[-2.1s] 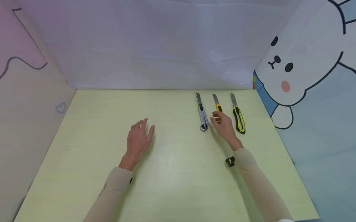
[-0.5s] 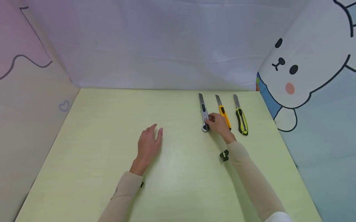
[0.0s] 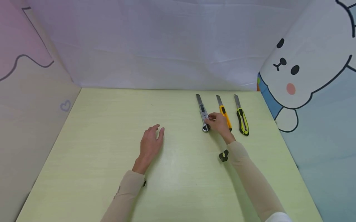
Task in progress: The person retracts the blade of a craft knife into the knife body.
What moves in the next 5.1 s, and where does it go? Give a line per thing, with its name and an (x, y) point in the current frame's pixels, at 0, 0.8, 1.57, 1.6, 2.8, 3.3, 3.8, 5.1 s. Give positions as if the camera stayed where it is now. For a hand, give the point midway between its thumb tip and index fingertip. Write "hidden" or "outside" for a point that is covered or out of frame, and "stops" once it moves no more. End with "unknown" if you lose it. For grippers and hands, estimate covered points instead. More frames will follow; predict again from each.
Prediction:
silver craft knife: (204, 115) (203, 115) (199, 117) (199, 117) (192, 119) (190, 122) (189, 125) (187, 132)
left hand: (161, 127) (163, 128) (168, 127) (168, 127) (179, 121) (183, 118) (185, 118) (186, 122)
right hand: (206, 118) (205, 118) (202, 118) (202, 119) (194, 123) (193, 126) (192, 129) (188, 136)

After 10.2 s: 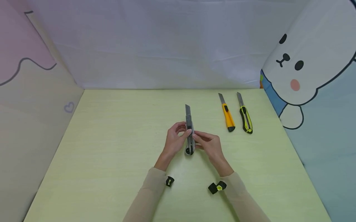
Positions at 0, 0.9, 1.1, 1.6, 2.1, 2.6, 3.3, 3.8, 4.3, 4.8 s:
left hand: (188, 127) (190, 128) (190, 128) (191, 129) (191, 130) (191, 131) stops

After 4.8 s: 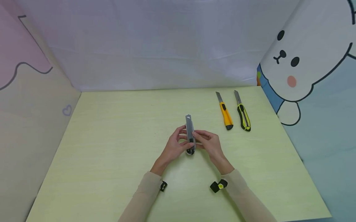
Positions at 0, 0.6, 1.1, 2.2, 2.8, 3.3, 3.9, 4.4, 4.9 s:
silver craft knife: (190, 134) (185, 133) (177, 133) (164, 136) (162, 137) stops
left hand: (189, 134) (184, 132) (176, 133) (163, 136) (161, 138) (160, 140) stops
right hand: (193, 132) (188, 133) (180, 133) (166, 136) (164, 138) (164, 140) (165, 140) (172, 134) (181, 128)

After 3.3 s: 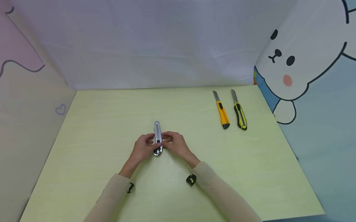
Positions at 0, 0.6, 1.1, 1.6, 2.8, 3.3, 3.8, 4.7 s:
right hand: (160, 139) (162, 139) (168, 133) (178, 127) (202, 117) (212, 114) (221, 113) (223, 115)

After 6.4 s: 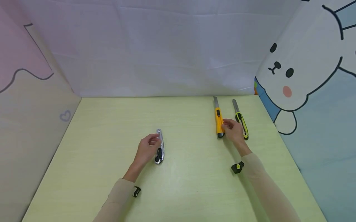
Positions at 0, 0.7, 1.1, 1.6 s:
orange-yellow craft knife: (219, 120) (216, 119) (213, 119) (205, 122)
left hand: (159, 139) (167, 136) (170, 136) (173, 137)
right hand: (222, 123) (218, 122) (215, 123) (208, 125)

